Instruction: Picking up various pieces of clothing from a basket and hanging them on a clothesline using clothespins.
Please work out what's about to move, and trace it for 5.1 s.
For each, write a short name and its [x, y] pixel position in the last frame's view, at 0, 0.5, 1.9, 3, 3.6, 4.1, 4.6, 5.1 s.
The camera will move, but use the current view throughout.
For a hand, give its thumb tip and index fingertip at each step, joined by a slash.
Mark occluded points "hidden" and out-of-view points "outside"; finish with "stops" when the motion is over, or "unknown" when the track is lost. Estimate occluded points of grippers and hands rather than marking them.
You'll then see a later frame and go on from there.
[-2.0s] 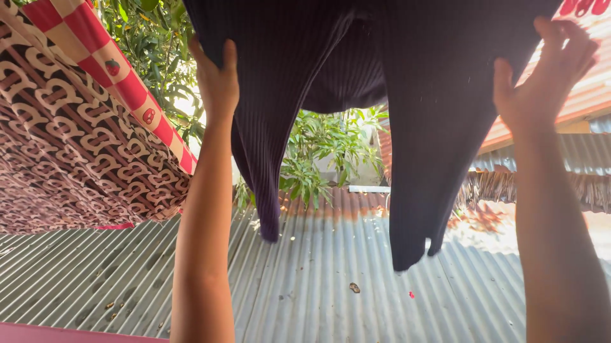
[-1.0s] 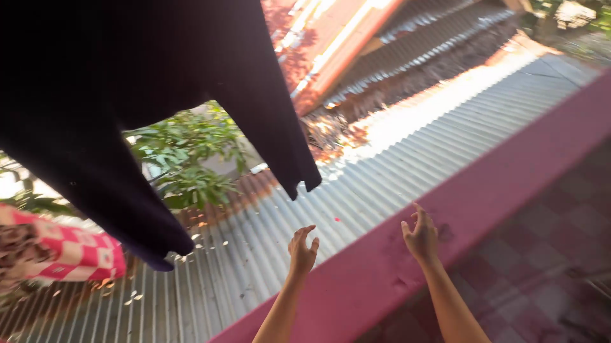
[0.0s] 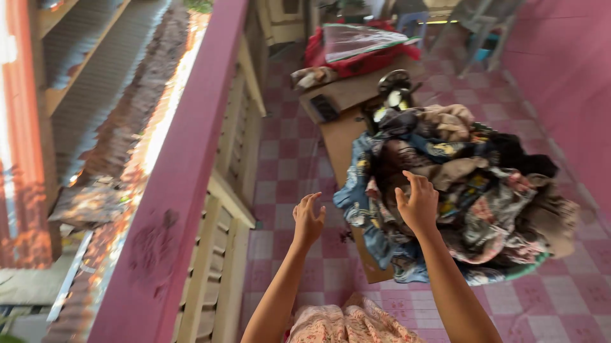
pink and brown chain-patterned pants: [406, 155] [406, 155] [406, 155] [404, 105] [431, 112] [440, 221] [430, 219] [428, 203]
left hand: [324, 208]/[319, 194] [429, 215]/[418, 191] [389, 179]/[387, 164] [389, 42]/[395, 42] [328, 12]/[332, 12] [399, 190]/[400, 184] [420, 185]/[433, 155] [408, 131]/[411, 132]
right hand: [397, 188]/[405, 172] [476, 189]/[479, 162] [473, 167]/[484, 150] [455, 214]/[455, 197] [494, 142]/[486, 120] [478, 172]/[475, 173] [442, 191]/[436, 179] [455, 170]/[449, 161]

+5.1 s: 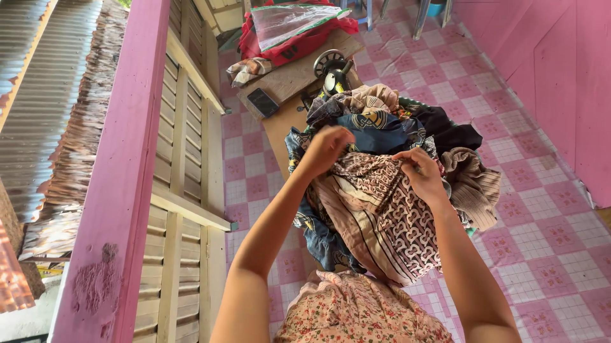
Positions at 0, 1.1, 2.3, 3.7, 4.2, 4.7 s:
pink and brown chain-patterned pants: [377, 210] [376, 157] [74, 291] outside outside outside
left hand: [347, 135]/[351, 135] [283, 125]/[287, 111] unknown
right hand: [403, 166]/[395, 158] [453, 101]/[429, 97] [188, 65]/[183, 71] outside outside unknown

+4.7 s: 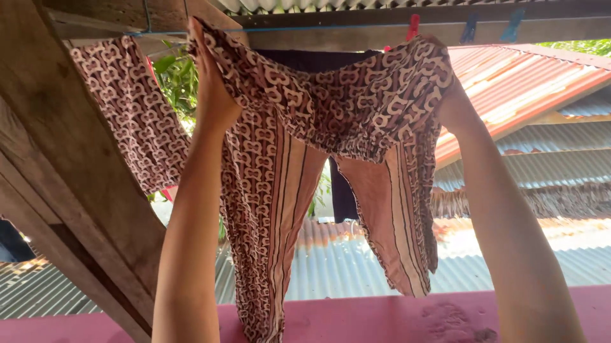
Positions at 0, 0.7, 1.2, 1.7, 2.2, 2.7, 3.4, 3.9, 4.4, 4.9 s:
pink and brown chain-patterned pants: [315, 138] [299, 129] [309, 124] [333, 115] [371, 152] stops
left hand: [251, 78]/[194, 28] [240, 45]/[203, 16] [210, 41]/[202, 45] outside [270, 163]/[238, 137] [371, 277]/[365, 243] outside outside outside unknown
right hand: [413, 90]/[423, 40] [413, 56]/[403, 49] [404, 52]/[422, 49] unknown

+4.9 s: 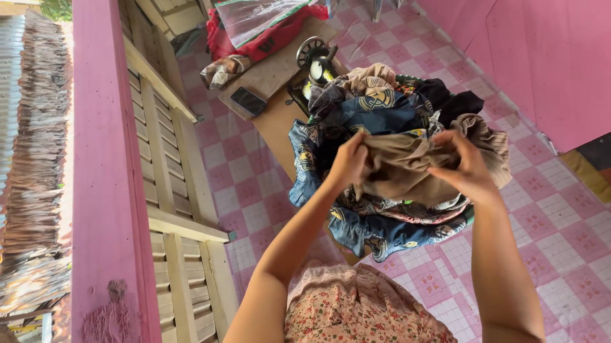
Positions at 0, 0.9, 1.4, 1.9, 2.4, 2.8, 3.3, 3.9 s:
plain brown top: [406, 167] [377, 195] [274, 226] [110, 339] outside outside outside outside
left hand: [369, 151]/[375, 140] [326, 190]/[337, 169] [214, 244]/[210, 228] outside unknown
right hand: [429, 171]/[434, 144] [416, 152]/[415, 147] [347, 164]/[332, 158] [202, 174]/[195, 169] outside outside outside unknown

